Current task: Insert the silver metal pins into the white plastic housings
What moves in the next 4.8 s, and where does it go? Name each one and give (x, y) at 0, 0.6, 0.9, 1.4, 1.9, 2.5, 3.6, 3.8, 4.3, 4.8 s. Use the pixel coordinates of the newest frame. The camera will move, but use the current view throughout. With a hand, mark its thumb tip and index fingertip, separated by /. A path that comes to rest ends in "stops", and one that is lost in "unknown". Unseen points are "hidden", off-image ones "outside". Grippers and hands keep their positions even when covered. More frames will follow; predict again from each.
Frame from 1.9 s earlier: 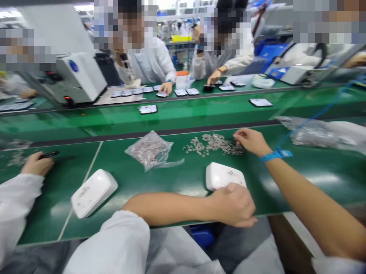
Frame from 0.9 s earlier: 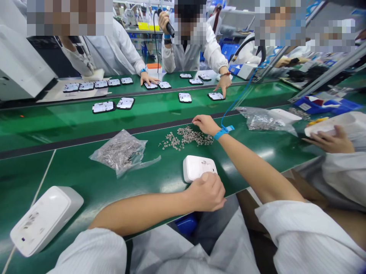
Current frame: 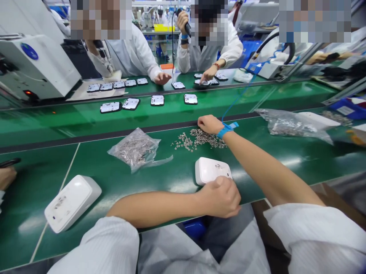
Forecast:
small silver metal pin: hidden hidden hidden hidden (216, 130) (254, 147) hidden hidden (228, 164) (227, 164)
left hand: (240, 206)/(234, 189) (240, 205)/(232, 188) (239, 205)/(232, 188) (239, 204)/(232, 188) (247, 191)/(244, 182) (241, 150)/(239, 156) (187, 148)/(188, 152) (188, 150)/(186, 150) (231, 192)/(227, 181) (234, 187)/(226, 180)
right hand: (201, 124)/(199, 126) (202, 123)/(199, 124) (203, 125)/(199, 125) (202, 125)/(200, 126) (214, 126)/(216, 127) (256, 146)/(258, 147) unknown

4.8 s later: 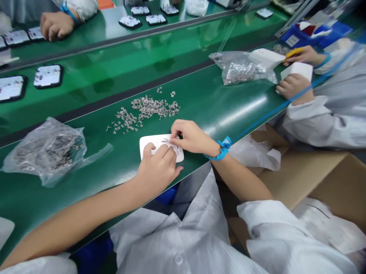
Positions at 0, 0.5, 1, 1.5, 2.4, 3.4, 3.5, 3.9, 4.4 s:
white plastic housing: (161, 149) (161, 149) (161, 149) (161, 149) (159, 152) (17, 229) stops
left hand: (180, 163)/(173, 157) (179, 162)/(175, 156) (179, 161)/(175, 156) (181, 163)/(176, 156) (180, 167)/(172, 157) (189, 140)/(184, 142) (192, 125)/(188, 129) (188, 123)/(186, 128) (156, 103)/(156, 92)
right hand: (172, 140)/(175, 142) (172, 142)/(176, 139) (180, 148)/(171, 143) (179, 145)/(172, 136) (170, 142)/(171, 139) (193, 80)/(190, 81) (182, 87)/(179, 84) (174, 93)/(172, 97) (154, 90)/(155, 94)

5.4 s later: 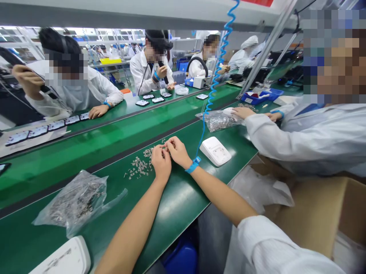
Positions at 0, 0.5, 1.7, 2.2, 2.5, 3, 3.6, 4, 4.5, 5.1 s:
white plastic housing: (216, 151) (216, 151) (216, 151) (216, 151) (216, 153) (203, 174) stops
small silver metal pin: (165, 145) (168, 140) (168, 142) (185, 150) (193, 155) (212, 164) (202, 169) (201, 168) (204, 168) (205, 167)
left hand: (163, 150)/(166, 153) (166, 150)/(165, 149) (164, 149)/(164, 146) (162, 151)/(167, 150) (176, 155)/(175, 151) (216, 191)/(206, 181) (217, 190)/(206, 183) (219, 192)/(206, 183) (220, 192)/(205, 181) (207, 178)/(200, 171)
right hand: (167, 143)/(167, 145) (169, 141)/(167, 139) (173, 140)/(173, 141) (202, 141)/(199, 142) (212, 158)/(209, 157) (213, 166)/(211, 166) (201, 167)/(203, 169) (201, 168)/(204, 170) (206, 170)/(204, 170) (208, 169)/(202, 171)

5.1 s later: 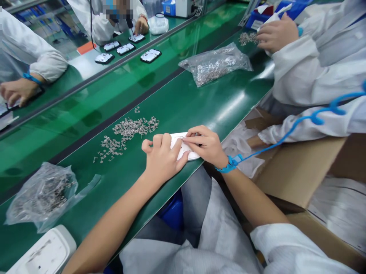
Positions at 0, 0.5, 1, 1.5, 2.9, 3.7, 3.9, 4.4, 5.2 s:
left hand: (186, 150)/(179, 143) (185, 149)/(179, 146) (189, 152)/(198, 143) (192, 149)/(201, 137) (196, 152)/(191, 150) (197, 154)/(192, 149) (197, 154)/(189, 152) (198, 156)/(190, 152) (155, 200)/(152, 198)
right hand: (187, 140)/(181, 143) (187, 141)/(181, 145) (205, 144)/(204, 142) (193, 153)/(191, 149) (195, 141)/(188, 142) (193, 139)/(188, 135) (191, 137)/(189, 136) (186, 137)/(188, 137) (145, 184)/(139, 178)

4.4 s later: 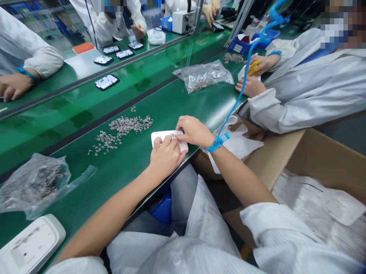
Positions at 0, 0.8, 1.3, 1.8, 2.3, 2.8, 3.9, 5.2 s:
white plastic housing: (169, 143) (169, 143) (126, 187) (111, 199) (108, 203) (79, 217) outside hidden
left hand: (185, 150)/(179, 148) (146, 187)/(143, 186) (144, 191)/(137, 190) (130, 198)/(126, 199) (130, 199)/(125, 200) (102, 208)/(101, 209) (97, 191)/(94, 184) (135, 133)/(136, 133)
right hand: (176, 135)/(178, 135) (137, 174)/(133, 169) (136, 171)/(132, 167) (143, 157)/(142, 154) (143, 156)/(142, 154) (142, 156)/(142, 155) (131, 127)/(132, 126) (125, 105)/(120, 116)

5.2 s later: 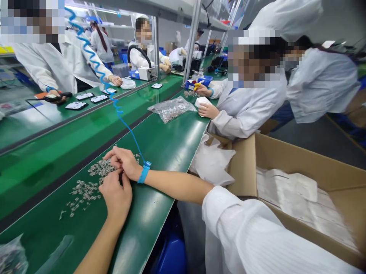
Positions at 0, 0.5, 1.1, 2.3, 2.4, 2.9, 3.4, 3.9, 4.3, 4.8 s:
small silver metal pin: hidden hidden (103, 170) (110, 172) (108, 173) (110, 175) (113, 174) (114, 172) (130, 147) (145, 131)
right hand: (110, 147)/(104, 160) (132, 131)/(123, 145) (100, 174)/(107, 174) (106, 176)/(113, 175) (109, 177)/(114, 176) (111, 178)/(116, 176) (109, 177)/(118, 174) (113, 176)/(119, 173) (131, 146)/(132, 148) (146, 129)/(149, 132)

